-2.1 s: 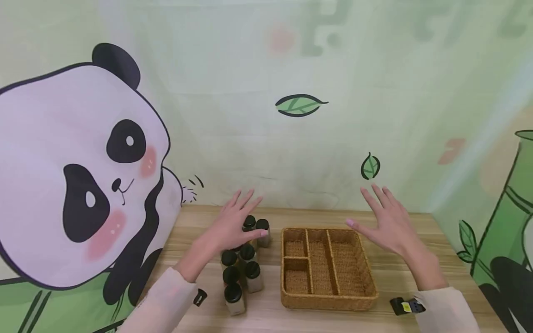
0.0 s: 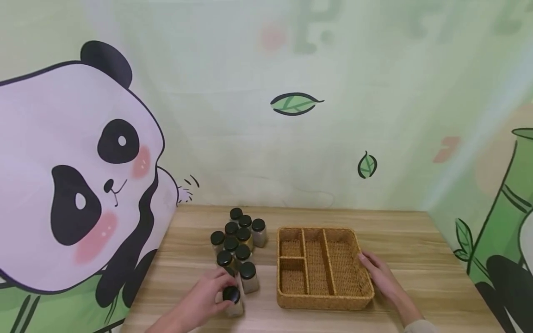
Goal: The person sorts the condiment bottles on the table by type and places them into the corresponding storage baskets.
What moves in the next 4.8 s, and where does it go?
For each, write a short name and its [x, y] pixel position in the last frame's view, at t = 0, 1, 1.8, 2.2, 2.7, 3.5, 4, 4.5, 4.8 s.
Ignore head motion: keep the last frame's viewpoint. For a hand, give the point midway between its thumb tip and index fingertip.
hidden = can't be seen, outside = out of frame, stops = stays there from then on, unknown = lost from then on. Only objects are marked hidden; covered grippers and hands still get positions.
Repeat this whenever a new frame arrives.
black-lidded jar of pale seasoning: [233, 302] [245, 304] [269, 278] [286, 260] [309, 241] [335, 235] [335, 240] stops
left hand: [236, 286] [247, 289] [271, 259] [286, 241] [306, 228] [331, 221] [332, 227] stops

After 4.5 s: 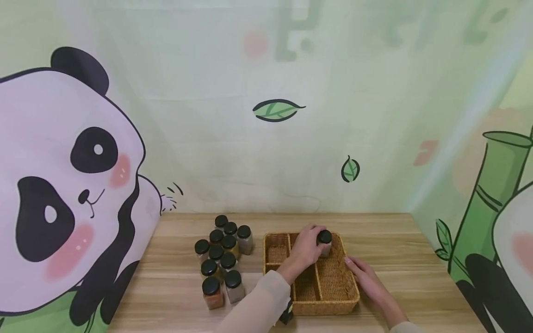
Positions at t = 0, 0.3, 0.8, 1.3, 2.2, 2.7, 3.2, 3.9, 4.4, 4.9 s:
black-lidded jar of grayish seasoning: [235, 286] [235, 286] [235, 286] [235, 286] [233, 286] [234, 288] [235, 287] [253, 271] [283, 260] [313, 253]
left hand: [320, 230] [319, 231] [302, 233] [259, 248] [236, 270] [236, 272] [237, 271] [254, 253] [281, 245] [309, 238]

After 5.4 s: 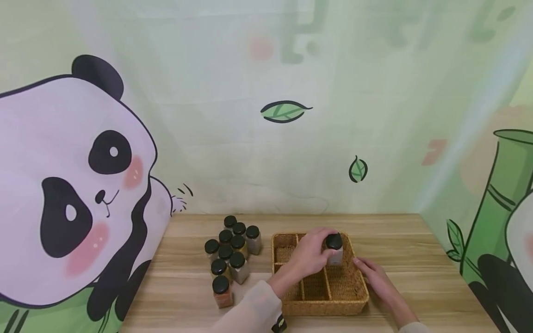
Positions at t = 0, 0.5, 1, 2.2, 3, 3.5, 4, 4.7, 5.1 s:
left hand: [329, 235] [331, 240] [333, 244] [329, 245] [261, 242] [230, 257] [226, 274] [226, 279] [227, 280]

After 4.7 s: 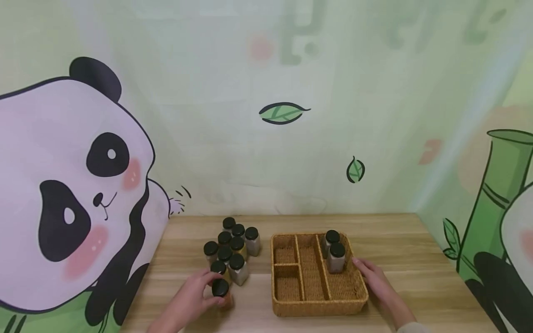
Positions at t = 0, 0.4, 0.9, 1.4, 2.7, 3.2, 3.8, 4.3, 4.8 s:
black-lidded jar of red spice: [222, 294] [222, 294] [221, 295] [238, 284] [281, 242] [284, 243] stops
left hand: [226, 281] [227, 282] [225, 281] [240, 271] [281, 229] [283, 232] [283, 231] [284, 231] [261, 230]

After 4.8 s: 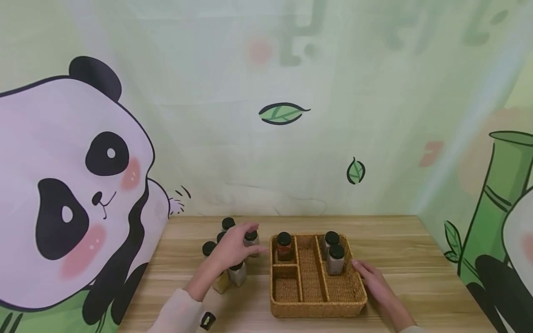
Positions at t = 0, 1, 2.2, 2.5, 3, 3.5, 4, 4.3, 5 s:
black-lidded jar of yellow spice: [221, 281] [220, 277] [219, 278] [219, 279] [217, 280] [225, 284] [253, 277] [270, 273] [286, 273]
left hand: [260, 230] [220, 261] [222, 262] [221, 263] [220, 263] [229, 269] [254, 264] [270, 259] [285, 259]

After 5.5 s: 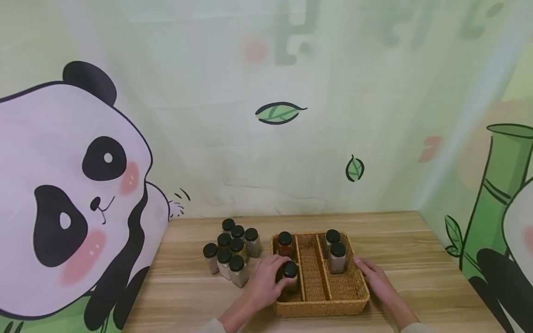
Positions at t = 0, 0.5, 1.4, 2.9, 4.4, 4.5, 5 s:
black-lidded jar of white seasoning: [238, 271] [238, 271] hidden [238, 272] [247, 277] stops
left hand: [288, 261] [289, 262] [262, 248] [238, 256] [247, 263] stops

